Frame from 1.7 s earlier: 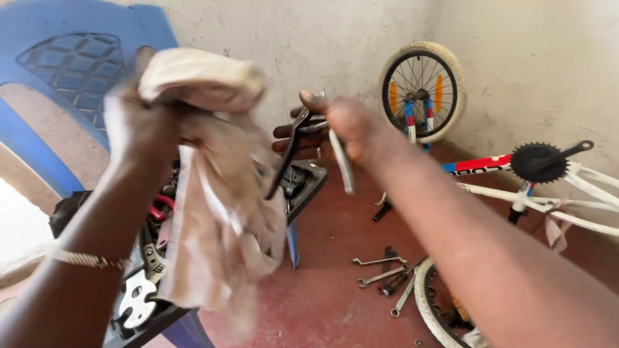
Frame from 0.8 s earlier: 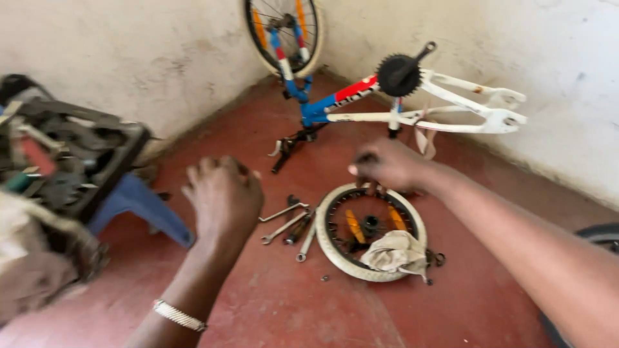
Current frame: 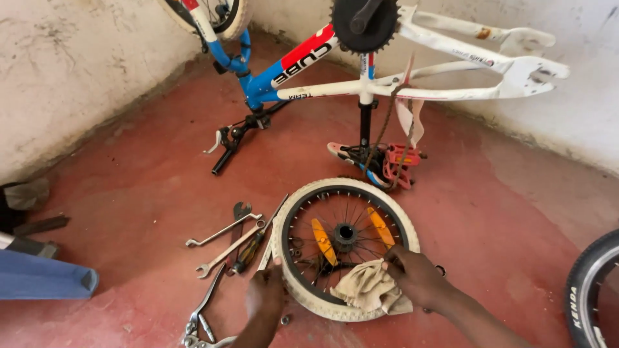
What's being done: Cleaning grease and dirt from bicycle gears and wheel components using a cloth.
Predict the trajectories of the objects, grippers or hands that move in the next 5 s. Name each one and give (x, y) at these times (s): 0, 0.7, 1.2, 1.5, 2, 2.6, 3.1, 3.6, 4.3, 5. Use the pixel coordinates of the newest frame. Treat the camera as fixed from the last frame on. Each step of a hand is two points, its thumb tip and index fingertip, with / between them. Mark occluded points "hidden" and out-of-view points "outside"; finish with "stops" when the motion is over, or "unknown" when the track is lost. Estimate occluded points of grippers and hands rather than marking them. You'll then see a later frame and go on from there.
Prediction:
metal snips with long handles: (201, 324) (201, 324) (201, 324) (201, 324) (201, 324) (201, 324) (201, 324) (202, 304) (189, 319) (177, 309)
detached white-tyred bicycle wheel: (345, 247) (353, 249) (354, 241) (356, 243) (359, 237) (359, 210) (357, 216) (358, 220) (358, 223) (361, 230)
small crumpled beige rag: (369, 287) (374, 294) (370, 286) (371, 277) (372, 266) (382, 219) (380, 223) (376, 228) (374, 228) (374, 237)
silver combination spanner: (230, 249) (230, 249) (221, 233) (201, 218) stops
silver combination spanner: (267, 253) (271, 259) (255, 226) (248, 243) (248, 243) (248, 243) (248, 243) (257, 231) (219, 230) (219, 230)
black and yellow screwdriver: (251, 247) (256, 250) (247, 225) (240, 240) (240, 240) (240, 240) (240, 240) (240, 241) (213, 224) (213, 224)
small silver open-ended spanner: hidden hidden hidden hidden hidden (291, 250) (296, 254) (269, 255) (248, 244) (217, 240)
left hand: (283, 268)/(278, 285) (263, 303)/(280, 269) (271, 259)/(258, 246) (298, 250)/(285, 256) (304, 231)/(302, 245) (279, 254)/(291, 232) (275, 265)/(291, 237) (263, 267)/(272, 258) (271, 288)/(264, 257) (251, 250)/(242, 254)
right hand: (386, 270)/(387, 269) (384, 283)/(386, 274) (380, 284)/(394, 279) (381, 269)/(393, 264) (377, 265)/(388, 257) (390, 227)/(398, 233) (389, 228)/(405, 247) (385, 231)/(400, 247) (381, 230)/(398, 244) (381, 239)/(398, 253)

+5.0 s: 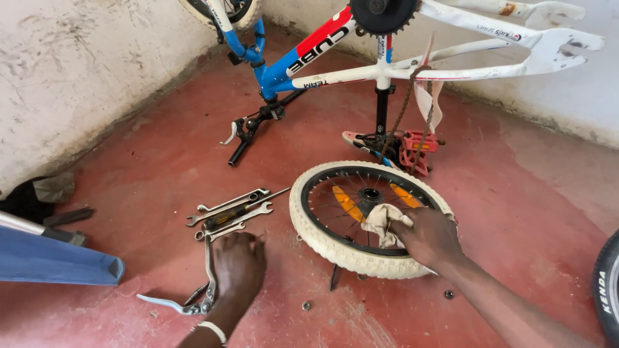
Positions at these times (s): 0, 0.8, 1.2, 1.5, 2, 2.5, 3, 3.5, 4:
metal snips with long handles: (193, 300) (193, 300) (169, 298) (167, 301) outside outside hidden hidden hidden
detached white-tyred bicycle wheel: (371, 217) (363, 234) (355, 228) (336, 252) stops
small crumpled beige rag: (385, 223) (375, 256) (368, 254) (358, 278) stops
left hand: (262, 239)/(253, 243) (298, 236)/(298, 248) (233, 268)/(220, 267) (205, 304)/(190, 293) (33, 277)/(66, 278) outside unknown
right hand: (392, 225)/(409, 239) (378, 254)/(395, 260) (373, 239)/(392, 220) (330, 236)/(335, 234) outside outside unknown

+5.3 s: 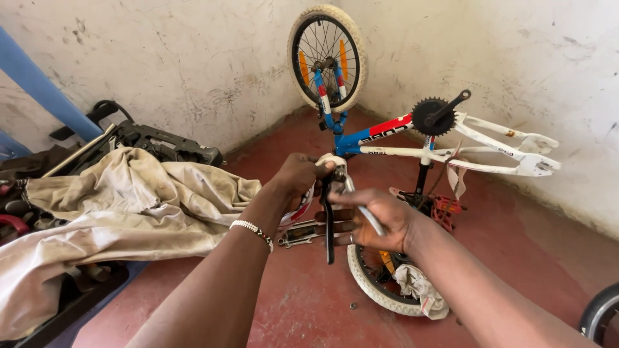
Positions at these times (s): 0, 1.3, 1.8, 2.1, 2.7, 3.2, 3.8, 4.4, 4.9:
large beige cloth with red print: (140, 213) (135, 207) (131, 210) stops
left hand: (330, 166)/(330, 170) (334, 168)/(334, 169) (327, 168)/(325, 166) (326, 167)/(321, 161) (321, 168)/(323, 166) (322, 166)/(321, 164) (324, 170)/(317, 174) (320, 167)/(314, 175) (318, 167)/(316, 169)
right hand: (326, 188)/(328, 197) (326, 217)/(342, 232) (329, 212)/(334, 227) (320, 208)/(331, 216) (322, 201)/(330, 212) (325, 209)/(340, 222) (320, 204)/(327, 213) (325, 205)/(334, 219) (327, 209)/(330, 217)

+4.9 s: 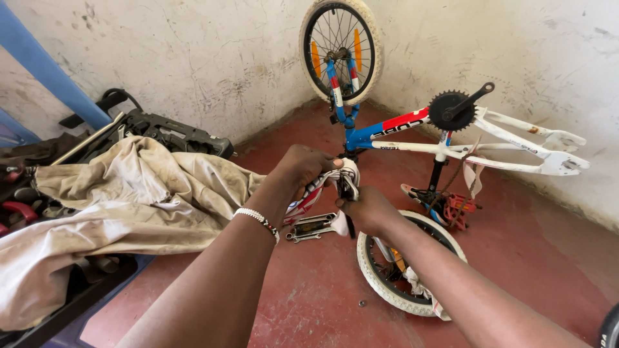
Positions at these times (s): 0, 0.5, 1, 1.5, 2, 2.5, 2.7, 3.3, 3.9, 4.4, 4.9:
metal snips with long handles: (349, 196) (347, 200) (348, 192) (349, 196) (342, 194) (338, 196) (337, 195) (341, 192) (337, 193) (344, 185) (341, 191)
left hand: (332, 161)/(330, 163) (334, 165)/(333, 178) (337, 164)/(331, 166) (346, 175)/(344, 167) (331, 162)/(333, 164) (324, 163)/(332, 166) (326, 163)/(331, 167) (334, 159)/(334, 164) (326, 162)/(326, 166) (332, 160)/(329, 164) (328, 163)/(324, 171)
right hand: (341, 204)/(344, 213) (337, 198)/(340, 211) (339, 203)/(349, 216) (341, 209)/(345, 217) (333, 200)/(339, 195) (329, 195)/(333, 193) (328, 195)/(333, 194) (330, 192)/(332, 203) (325, 188)/(326, 196) (331, 193)/(339, 206) (327, 188)/(332, 201)

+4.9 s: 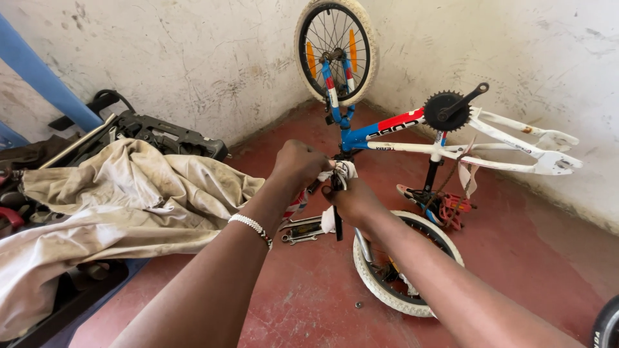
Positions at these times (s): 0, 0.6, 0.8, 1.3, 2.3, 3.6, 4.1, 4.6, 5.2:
left hand: (324, 166)/(320, 174) (328, 168)/(329, 166) (326, 167)/(331, 164) (327, 163)/(325, 169) (328, 168)/(333, 164) (332, 159)/(330, 165) (331, 158)/(326, 169) (343, 170)/(345, 163) (339, 171)/(343, 168)
right hand: (323, 191)/(329, 204) (325, 199)/(342, 204) (333, 195)/(342, 205) (320, 193)/(323, 198) (327, 196)/(329, 202) (331, 196)/(333, 204) (326, 193)/(334, 203) (336, 191)/(339, 204) (330, 198)/(331, 206)

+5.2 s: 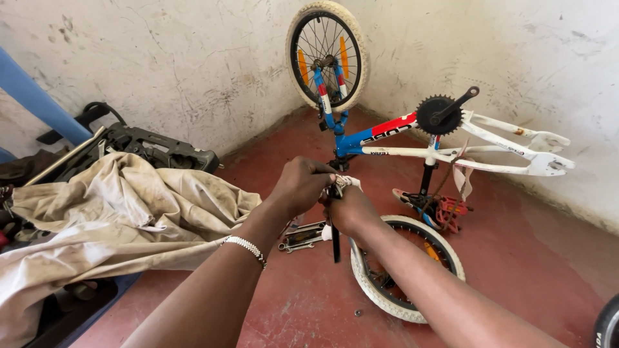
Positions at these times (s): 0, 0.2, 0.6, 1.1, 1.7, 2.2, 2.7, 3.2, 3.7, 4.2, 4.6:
metal snips with long handles: (335, 203) (335, 198) (336, 201) (339, 195) (338, 196) (319, 205) (322, 202) (326, 197) (335, 195) stops
left hand: (329, 176)/(333, 172) (329, 175)/(333, 172) (329, 174)/(333, 171) (331, 172)/(339, 168) (325, 172)/(327, 173) stops
right hand: (321, 203)/(322, 212) (320, 208)/(333, 211) (313, 203)/(323, 215) (316, 198)/(324, 211) (324, 201)/(326, 210) (310, 213)/(309, 211) (315, 206)/(311, 201) (311, 202)/(314, 203) (317, 194)/(323, 213) (311, 207)/(315, 209) (318, 198)/(323, 215)

